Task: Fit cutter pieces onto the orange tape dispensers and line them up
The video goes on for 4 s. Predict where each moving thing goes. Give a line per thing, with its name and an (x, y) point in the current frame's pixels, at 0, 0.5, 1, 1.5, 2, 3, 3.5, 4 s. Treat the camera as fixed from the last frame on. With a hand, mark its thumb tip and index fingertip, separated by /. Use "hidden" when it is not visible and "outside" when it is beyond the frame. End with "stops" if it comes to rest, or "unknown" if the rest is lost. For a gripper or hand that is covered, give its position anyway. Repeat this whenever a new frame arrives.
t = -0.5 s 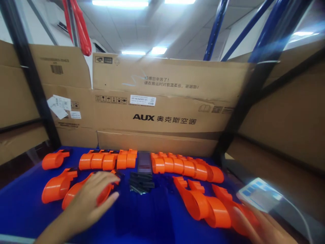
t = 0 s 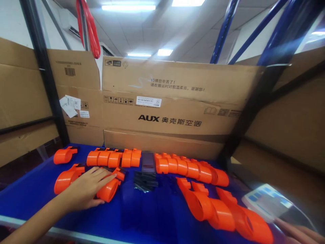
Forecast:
orange tape dispenser: (108, 189) (115, 193) (146, 189) (151, 177) (153, 186) (147, 187) (137, 177) hidden
black cutter piece: (120, 176) (125, 169) (150, 157) (154, 150) (154, 156) (149, 154) (141, 149) hidden
left hand: (103, 196)/(117, 177) (109, 199)/(122, 179) (138, 204)/(149, 190) (148, 153)/(149, 146) (151, 162)/(149, 153) (143, 159)/(146, 157) (134, 152)/(136, 157) unknown

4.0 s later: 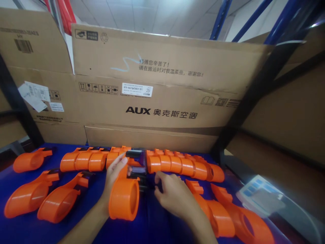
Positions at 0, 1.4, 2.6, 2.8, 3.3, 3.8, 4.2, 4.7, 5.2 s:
orange tape dispenser: hidden (136, 208) (140, 209) (139, 210) (137, 213) (134, 213) (134, 213) (131, 211) (118, 202)
black cutter piece: hidden (140, 162) (136, 165) (136, 165) (138, 168) (137, 166) (138, 168) (141, 168) (144, 179)
right hand: (160, 186)/(157, 184) (149, 173)/(148, 157) (150, 174)/(144, 161) (150, 174)/(144, 162) (152, 174)/(147, 171) (164, 174)/(161, 175) (159, 167)/(155, 164) (148, 172)/(144, 164) (153, 180)/(149, 176)

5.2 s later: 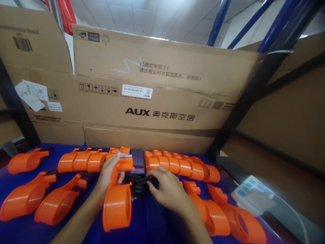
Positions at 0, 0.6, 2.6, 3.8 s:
orange tape dispenser: (117, 203) (127, 216) (125, 207) (85, 215)
small metal blade: (126, 155) (141, 167) hidden hidden
left hand: (122, 150)/(131, 159) (134, 162)/(138, 163) unknown
right hand: (152, 180)/(148, 177) (146, 171)/(144, 168) (123, 237)/(132, 181) outside/(108, 236)

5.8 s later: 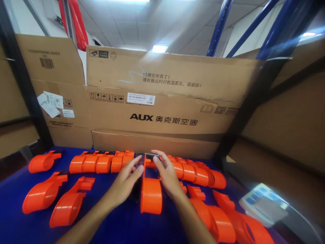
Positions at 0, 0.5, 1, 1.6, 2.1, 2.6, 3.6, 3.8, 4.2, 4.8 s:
orange tape dispenser: (151, 193) (140, 191) (143, 198) (124, 189) (121, 183) (129, 191) (141, 203) (140, 202) (142, 205) (140, 206)
black cutter piece: (151, 157) (145, 156) (146, 160) (134, 151) (129, 148) (135, 154) (144, 166) (140, 163) (141, 166) (141, 167)
left hand: (141, 167)/(143, 156) (141, 159)/(141, 156) (145, 163)/(144, 155) (128, 152)/(130, 156) (122, 149)/(126, 158) (135, 157)/(136, 156) (146, 167)/(144, 165) (143, 163)/(142, 164) (146, 166)/(144, 164) (143, 163)/(144, 165)
right hand: (153, 155)/(151, 151) (149, 166)/(150, 167) (152, 173)/(152, 176) (151, 174)/(149, 169) (146, 197)/(142, 202) (147, 178)/(146, 177) (153, 175)/(150, 164) (151, 176)/(147, 161) (154, 175)/(147, 161) (150, 176)/(147, 166)

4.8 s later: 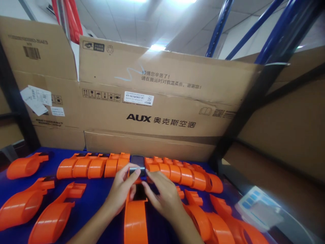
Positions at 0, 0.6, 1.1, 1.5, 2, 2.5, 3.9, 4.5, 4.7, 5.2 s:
orange tape dispenser: (136, 220) (130, 220) (136, 220) (136, 221) (137, 223) (122, 213) (134, 223) (112, 213) (101, 199) (108, 198)
black cutter piece: (137, 172) (137, 172) (137, 173) (137, 173) (142, 177) (153, 186) hidden hidden hidden hidden
small metal blade: hidden hidden hidden hidden hidden (129, 162) (143, 175) (150, 171) (137, 186) hidden
left hand: (140, 168)/(140, 169) (140, 170)/(140, 169) (141, 172)/(141, 171) (141, 172)/(141, 170) (141, 170)/(143, 172) (126, 160)/(131, 166) (139, 172)/(139, 176) (125, 160)/(125, 163) (110, 150)/(115, 158) (113, 151)/(117, 158)
right hand: (147, 182)/(145, 172) (162, 175)/(156, 173) (169, 186)/(167, 189) (172, 184)/(165, 179) (149, 183)/(145, 175) (162, 187)/(160, 185) (148, 175)/(147, 177) (158, 172)/(157, 176) (146, 185)/(146, 191) (136, 190)/(132, 192)

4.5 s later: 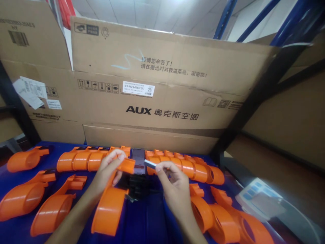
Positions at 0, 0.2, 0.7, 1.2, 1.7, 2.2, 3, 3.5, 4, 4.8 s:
orange tape dispenser: (109, 208) (98, 194) (107, 193) (123, 200) (93, 215) (75, 221) (68, 220) stops
orange tape dispenser: (95, 161) (95, 161) (95, 161) (95, 161) (95, 161) (95, 161) (98, 161) (107, 154) (159, 224) (141, 207)
small metal blade: (151, 164) (137, 179) hidden hidden hidden hidden hidden hidden hidden hidden
left hand: (124, 153)/(125, 157) (109, 144)/(115, 152) (112, 144)/(117, 151) (107, 154)/(117, 146) (96, 223)/(97, 188) (67, 234)/(86, 198) (97, 166)/(111, 150) (103, 161)/(117, 145) (152, 243)/(164, 198) (140, 165)/(139, 156)
right hand: (159, 165)/(157, 169) (146, 178)/(146, 184) (136, 183)/(133, 185) (128, 223)/(130, 175) (155, 175)/(147, 166) (161, 173)/(153, 179) (168, 168)/(157, 173) (165, 167)/(155, 169) (156, 168)/(153, 155) (149, 172)/(148, 169)

